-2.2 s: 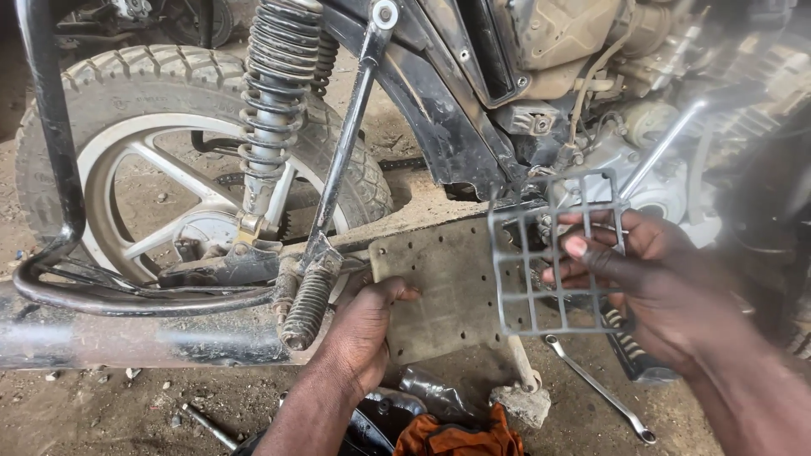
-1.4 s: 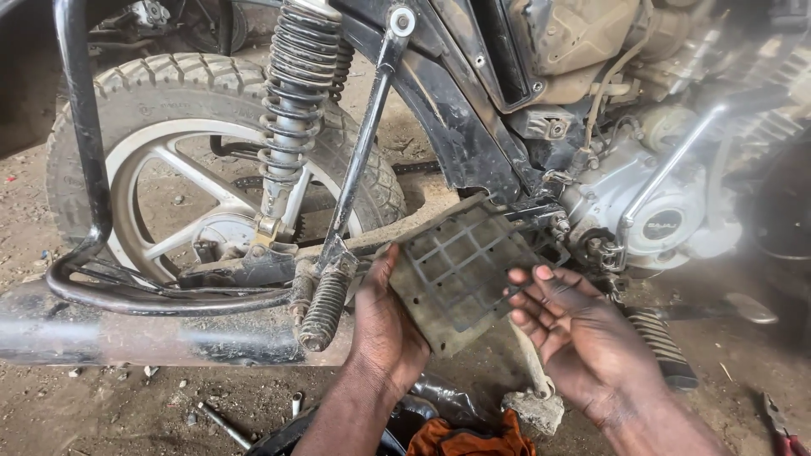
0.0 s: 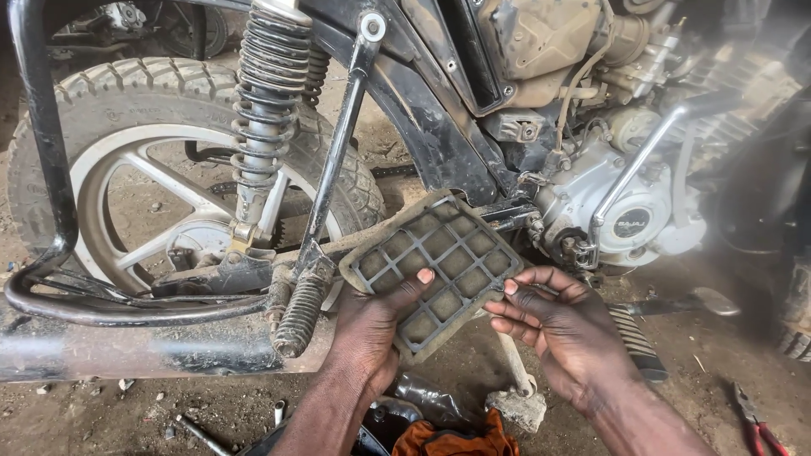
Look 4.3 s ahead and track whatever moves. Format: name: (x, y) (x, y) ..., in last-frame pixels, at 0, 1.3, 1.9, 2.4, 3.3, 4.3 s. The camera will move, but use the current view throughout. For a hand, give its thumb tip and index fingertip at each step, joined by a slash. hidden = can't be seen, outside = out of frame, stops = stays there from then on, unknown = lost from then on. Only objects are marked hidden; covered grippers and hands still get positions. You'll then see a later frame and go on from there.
olive foam air filter pad: (432, 274) (430, 276) (452, 269) (458, 315) (464, 316) (469, 316)
black plastic grid frame: (432, 271) (433, 275) (454, 270) (458, 318) (464, 320) (469, 320)
left hand: (435, 274)/(412, 241) (434, 272)/(416, 241) (442, 284)/(436, 263) (425, 258)/(434, 270) (439, 275)/(437, 263) (434, 267)/(440, 258)
right hand: (506, 291)/(517, 280) (505, 290)/(506, 284) (512, 280)/(503, 270) (502, 307)/(514, 323) (510, 304)/(542, 327) (511, 301)/(538, 325)

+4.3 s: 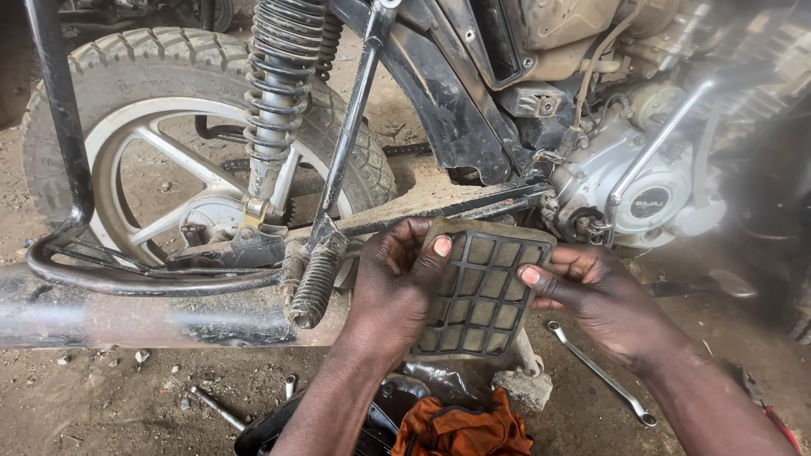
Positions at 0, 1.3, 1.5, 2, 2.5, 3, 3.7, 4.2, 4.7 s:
olive foam air filter pad: (483, 289) (485, 295) (483, 316) (488, 332) (475, 309) (494, 230) (464, 223) (460, 219) (460, 212)
black plastic grid frame: (483, 293) (489, 314) (485, 325) (488, 337) (475, 311) (496, 228) (463, 217) (459, 215) (460, 208)
left hand: (450, 239)/(456, 231) (469, 306)/(493, 260) (466, 304)/(479, 267) (479, 275)/(476, 276) (436, 240)/(442, 239) (470, 253)/(460, 299) (457, 256)/(447, 285) (457, 260)/(443, 285) (463, 259)/(462, 269)
right hand: (525, 276)/(552, 299) (497, 306)/(489, 274) (494, 303)/(491, 283) (487, 288)/(495, 295) (518, 301)/(515, 301) (548, 246)/(546, 244) (553, 246)/(533, 264) (538, 259)/(524, 266) (532, 253)/(542, 274)

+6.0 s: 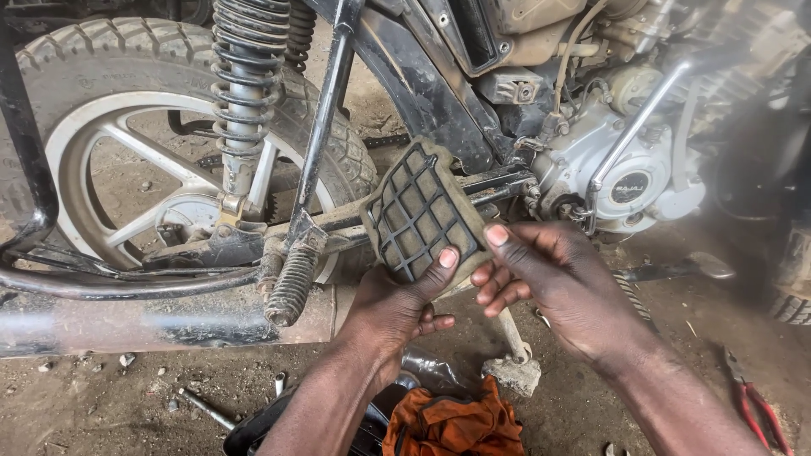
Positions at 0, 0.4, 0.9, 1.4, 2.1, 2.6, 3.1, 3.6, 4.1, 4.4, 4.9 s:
olive foam air filter pad: (424, 215) (452, 207) (455, 211) (465, 197) (459, 205) (457, 214) (458, 210) (455, 202) (456, 195) (467, 211) (446, 258)
black plastic grid frame: (422, 215) (452, 206) (455, 207) (466, 195) (462, 203) (459, 210) (459, 206) (458, 199) (457, 194) (467, 209) (447, 257)
left hand: (458, 252)/(451, 261) (408, 240)/(438, 256) (444, 273)/(437, 280) (448, 275)/(440, 269) (446, 273)/(448, 267) (418, 266)/(400, 243) (422, 262)/(422, 246) (425, 241)/(427, 242) (420, 247)/(405, 245) (442, 267)/(411, 230) (390, 231)/(376, 244)
right hand: (487, 238)/(467, 263) (522, 239)/(511, 239) (524, 241)/(514, 250) (534, 245)/(521, 237) (523, 249)/(514, 253) (513, 242)/(506, 275) (515, 243)/(506, 272) (519, 240)/(513, 269) (505, 249)/(506, 265) (527, 260)/(518, 263) (518, 296)/(512, 304)

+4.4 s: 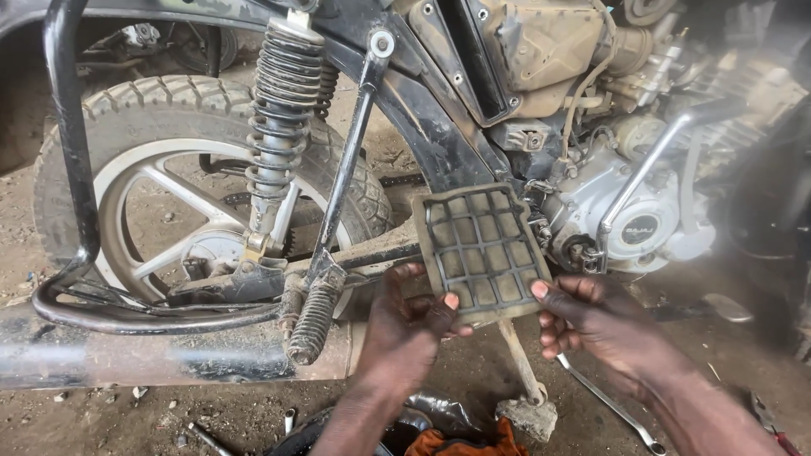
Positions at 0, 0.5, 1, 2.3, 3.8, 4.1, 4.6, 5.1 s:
olive foam air filter pad: (482, 252) (461, 298) (468, 295) (486, 328) (480, 278) (467, 268) (470, 252) (474, 213)
black plastic grid frame: (482, 251) (463, 297) (469, 295) (486, 328) (479, 279) (465, 269) (471, 252) (475, 213)
orange rag: (466, 445) (466, 445) (466, 445) (466, 445) (466, 445) (466, 445) (466, 445) (524, 383)
left hand: (458, 308)/(427, 271) (407, 272)/(395, 285) (406, 262)/(421, 287) (440, 274)/(436, 274) (405, 256)/(411, 257) (396, 249)/(399, 252) (402, 240)/(379, 249) (436, 181)/(420, 193)
right hand: (542, 301)/(533, 304) (533, 337)/(527, 345) (537, 312)/(529, 316) (545, 293)/(560, 309) (486, 157)/(482, 76) (502, 201)/(479, 216) outside/(455, 412) (497, 396)/(500, 396)

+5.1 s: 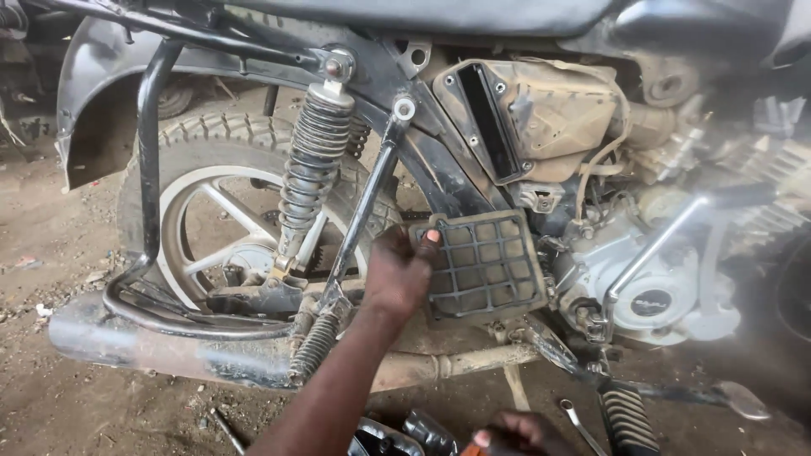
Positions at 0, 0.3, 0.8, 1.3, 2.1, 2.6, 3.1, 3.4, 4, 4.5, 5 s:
olive foam air filter pad: (479, 265) (439, 260) (413, 261) (425, 257) (425, 248) (413, 253) (425, 251) (427, 252) (435, 248) (422, 251) (434, 246)
black plastic grid frame: (480, 265) (441, 262) (415, 262) (428, 257) (429, 249) (418, 257) (429, 251) (432, 253) (439, 248) (426, 251) (438, 247)
orange rag: (474, 448) (507, 353) (472, 294) (480, 309) (481, 283) (473, 280) (473, 306) (475, 302) (475, 290) (466, 276) (487, 280)
left hand: (445, 232)/(432, 239) (434, 221)/(410, 230) (424, 221)/(396, 222) (424, 224)/(396, 222) (421, 219)/(393, 220) (426, 219)/(400, 221) (425, 219)/(398, 225) stops
right hand: (484, 443)/(486, 443) (587, 272)/(562, 245) (480, 208)/(490, 131) (515, 228)/(497, 169) (499, 177)/(498, 137) (445, 123)/(478, 68) (484, 210)/(498, 161) (474, 212)/(496, 166) (503, 214)/(501, 197) (482, 191)/(482, 155) (536, 190)/(527, 183)

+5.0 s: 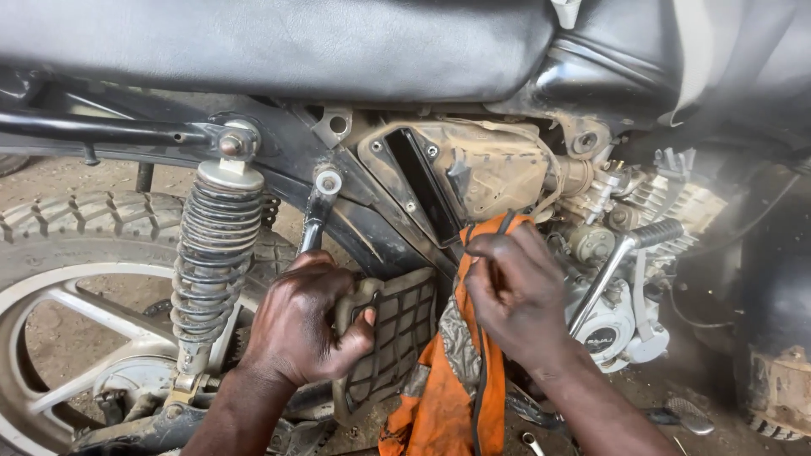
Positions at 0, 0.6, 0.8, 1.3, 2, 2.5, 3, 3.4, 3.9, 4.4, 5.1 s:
orange rag: (452, 374) (438, 394) (431, 397) (436, 414) (443, 401) (448, 386) (449, 383) (447, 388) (450, 391) (453, 380) (449, 369)
right hand: (485, 260)/(475, 255) (443, 300)/(441, 195) (432, 283)/(429, 206) (428, 266)/(435, 194) (459, 306)/(449, 284) (427, 237)/(440, 227) (436, 292)/(431, 214) (487, 317)/(465, 281) (459, 306)/(453, 286) (474, 296)/(464, 274) (428, 279)/(426, 191)

